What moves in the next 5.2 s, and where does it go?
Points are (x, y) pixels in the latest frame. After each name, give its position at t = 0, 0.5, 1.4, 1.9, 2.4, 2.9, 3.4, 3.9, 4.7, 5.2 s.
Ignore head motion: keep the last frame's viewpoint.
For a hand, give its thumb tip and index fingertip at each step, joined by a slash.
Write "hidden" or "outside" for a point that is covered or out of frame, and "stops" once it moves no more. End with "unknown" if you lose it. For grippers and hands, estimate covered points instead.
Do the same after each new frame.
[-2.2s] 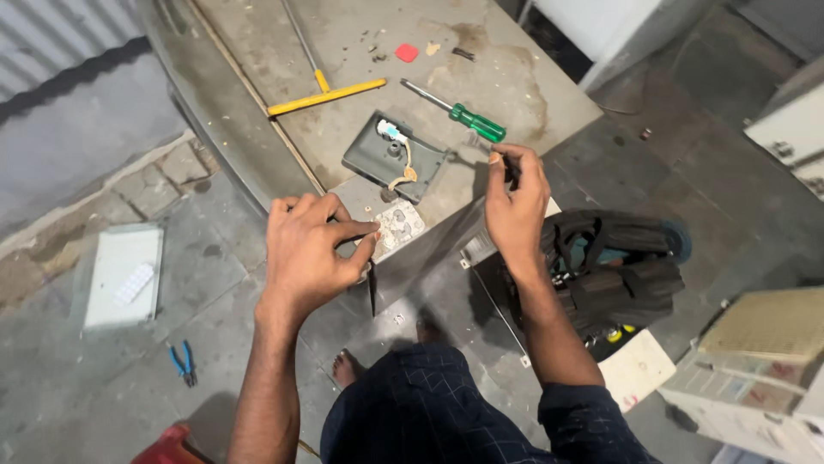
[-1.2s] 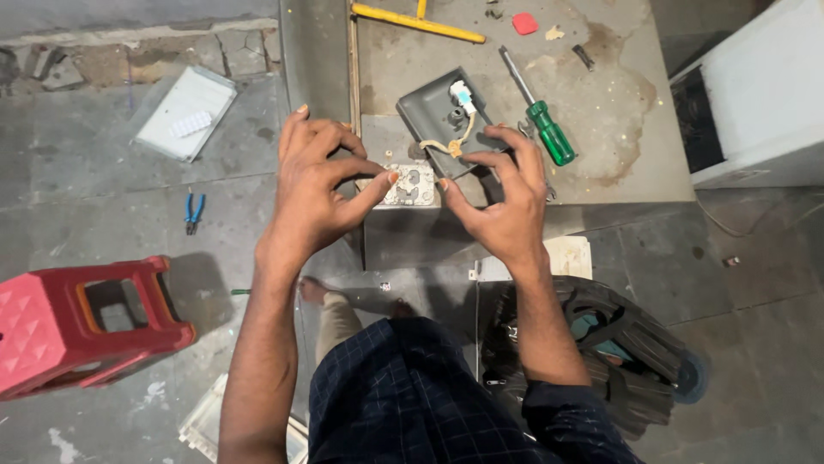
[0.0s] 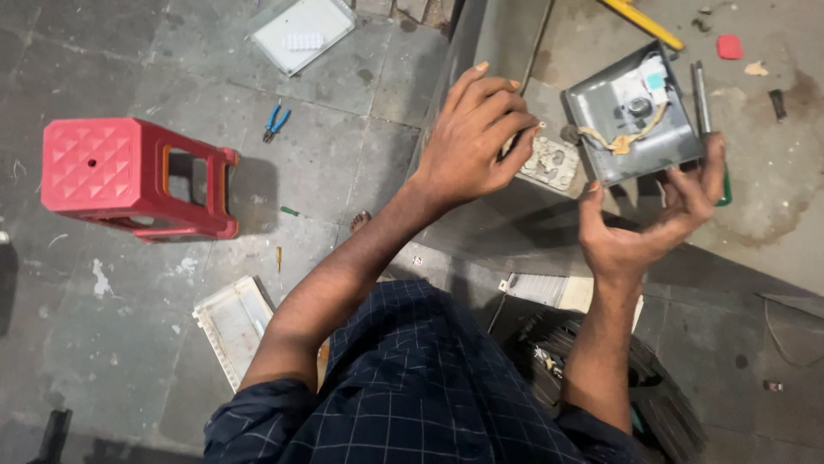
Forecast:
grey plastic hinge cover with wires: (633, 113) (632, 116) (635, 112) (603, 99) (627, 100) (597, 94) (613, 93) (613, 95) (572, 104) (557, 114)
left hand: (529, 133)/(531, 123) (520, 138)/(531, 125) (514, 138)/(533, 121) (508, 128)/(520, 71) (511, 143)/(520, 75) (512, 144)/(509, 69) (514, 144)/(519, 81) (553, 166)/(568, 121) (535, 184)/(535, 153) (515, 134)/(523, 82)
right hand: (598, 180)/(668, 176) (598, 189)/(676, 180) (594, 178)/(670, 178) (593, 179)/(645, 161) (581, 175)/(679, 144) (553, 172)/(568, 152) (578, 155)/(638, 117) (585, 162)/(643, 112) (548, 176)/(592, 132) (523, 186)/(551, 143)

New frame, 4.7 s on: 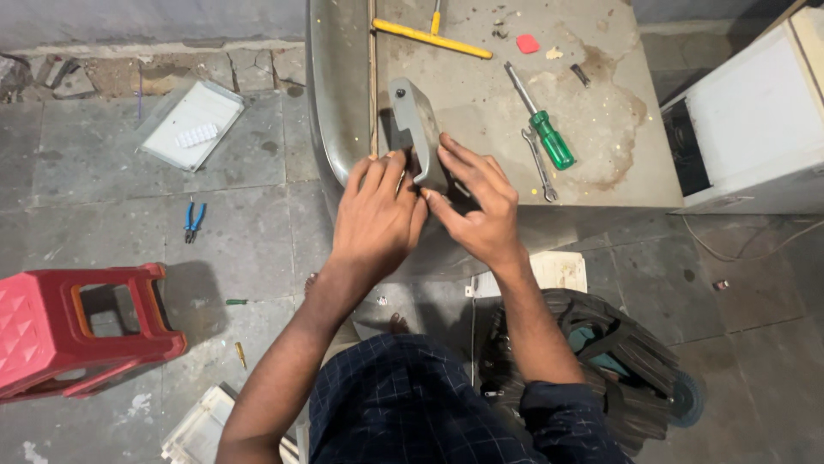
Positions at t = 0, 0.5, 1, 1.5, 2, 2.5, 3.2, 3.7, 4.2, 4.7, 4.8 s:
grey plastic hinge cover with wires: (417, 133) (409, 144) (411, 152) (410, 157) (415, 155) (402, 148) (350, 86) (353, 108) (347, 106) (348, 115) (354, 122)
grey refrigerator door: (340, 67) (340, 67) (340, 67) (340, 67) (340, 67) (340, 67) (339, 37) (347, 49) (208, 64) (120, 133) (114, 134)
left hand: (422, 204)/(412, 178) (381, 172)/(371, 129) (378, 179)/(371, 128) (393, 178)/(379, 131) (400, 180)/(368, 119) (389, 191)/(369, 141) outside outside outside (57, 47)/(55, 42) (49, 53)/(36, 41)
right hand: (429, 194)/(443, 149) (414, 209)/(417, 168) (407, 212)/(410, 172) (404, 214)/(419, 142) (406, 210)/(422, 140) (403, 158)/(413, 138) (347, 69)/(377, 74) (355, 88)/(378, 89) (359, 88)/(378, 91) (361, 107)/(375, 98) (369, 111)/(377, 103)

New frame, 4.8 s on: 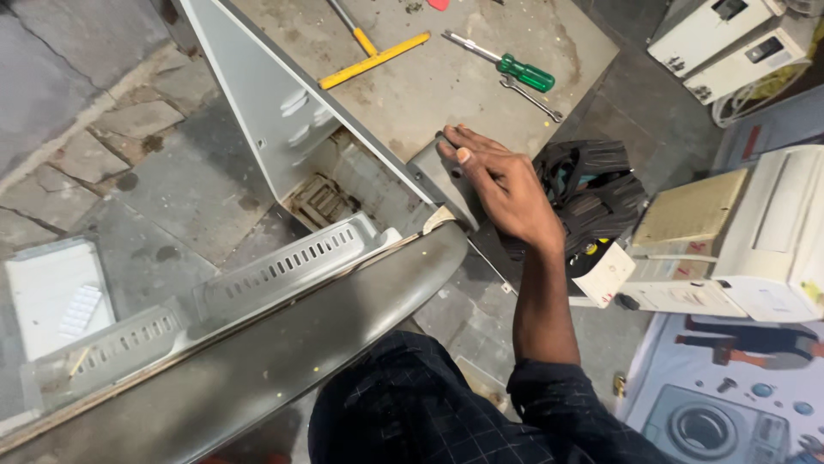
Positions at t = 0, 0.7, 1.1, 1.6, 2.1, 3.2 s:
grey plastic hinge cover with wires: (444, 174) (478, 176) (491, 174) stops
grey refrigerator door: (212, 374) (296, 371) (319, 361) (295, 317) (267, 281) (296, 197)
left hand: (102, 375)/(71, 379) (513, 227)/(476, 196) (511, 220)/(484, 196) (505, 221)/(483, 197) (506, 221)/(485, 196) (511, 222)/(492, 198)
right hand: (461, 156)/(444, 143) (498, 161)/(480, 140) (499, 155)/(485, 133) (513, 204)/(491, 132) (519, 207)/(493, 142) (522, 207)/(498, 146)

